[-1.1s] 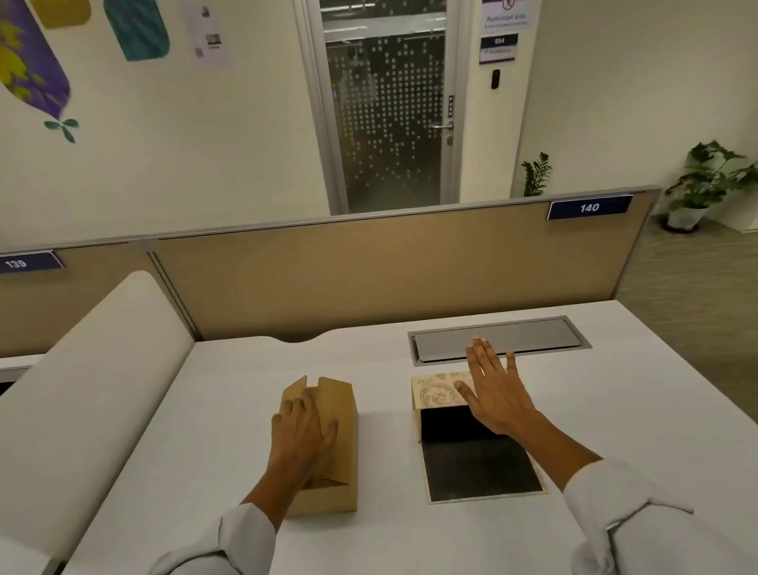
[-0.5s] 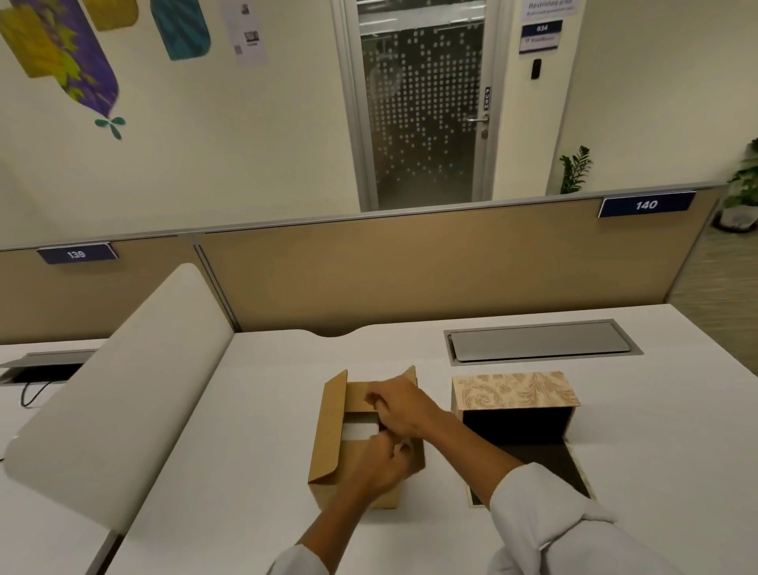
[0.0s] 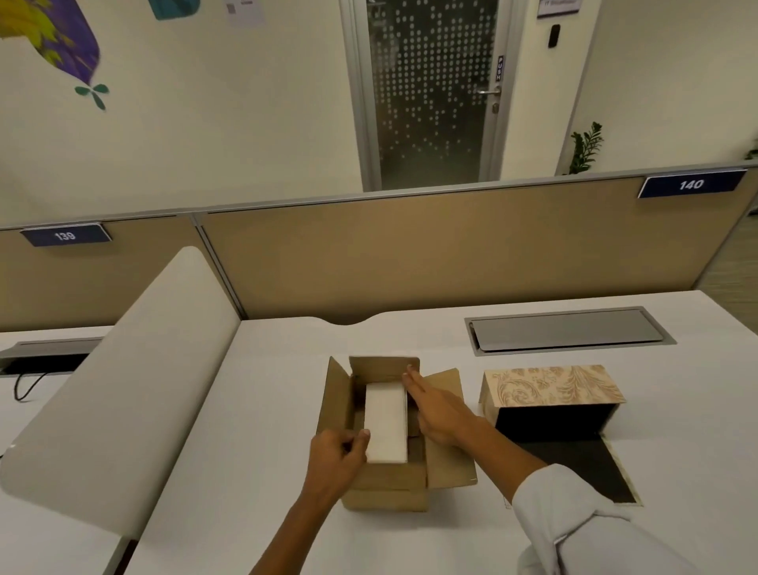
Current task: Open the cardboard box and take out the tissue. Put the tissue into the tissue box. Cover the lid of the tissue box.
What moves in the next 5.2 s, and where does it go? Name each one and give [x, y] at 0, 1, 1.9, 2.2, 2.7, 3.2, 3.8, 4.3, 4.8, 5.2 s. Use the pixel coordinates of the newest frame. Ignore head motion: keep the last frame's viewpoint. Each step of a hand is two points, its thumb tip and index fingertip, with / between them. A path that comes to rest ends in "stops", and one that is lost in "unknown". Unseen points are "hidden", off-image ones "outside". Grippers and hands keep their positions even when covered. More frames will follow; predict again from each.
stack of white tissues: [386, 422] [383, 436] [433, 369] [521, 385] [581, 439] [570, 448] [562, 452] [565, 450] stops
left hand: [368, 433]/[360, 465] [383, 500]/[350, 471] [402, 429]/[386, 401] [482, 418]/[464, 406] [540, 447]/[529, 439] [537, 443]/[525, 446] [528, 440]/[501, 444] [537, 440]/[498, 432] [605, 504]/[588, 459] [600, 499]/[591, 448]
right hand: [422, 412]/[404, 371] [373, 418]/[399, 426] [423, 348]/[426, 352] [508, 364]/[512, 366] [625, 418]/[616, 417] [611, 444]/[604, 439] [603, 446]/[603, 442] [603, 446]/[608, 445] [603, 450]/[620, 446] [535, 356]/[537, 345]

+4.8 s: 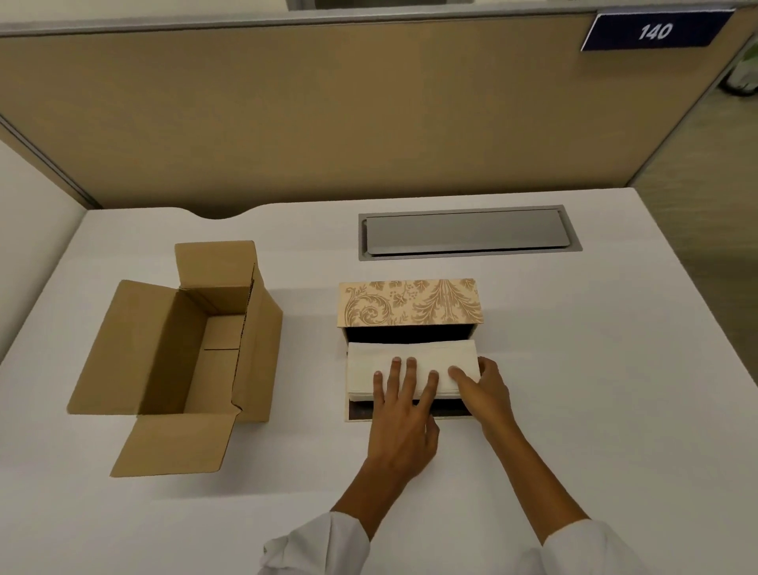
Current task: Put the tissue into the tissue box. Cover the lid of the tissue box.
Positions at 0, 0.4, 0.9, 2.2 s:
stack of white tissues: [412, 369] [413, 369] [415, 391] hidden
beige floral tissue box with hinged lid: [410, 315] [410, 315] [414, 351] [411, 366]
left hand: [434, 421]/[431, 378] [432, 416]/[434, 368] [419, 457]/[430, 400] [423, 439]/[404, 369]
right hand: [450, 369]/[475, 362] [388, 269]/[403, 254] [390, 317]/[408, 334] [358, 330]/[386, 341]

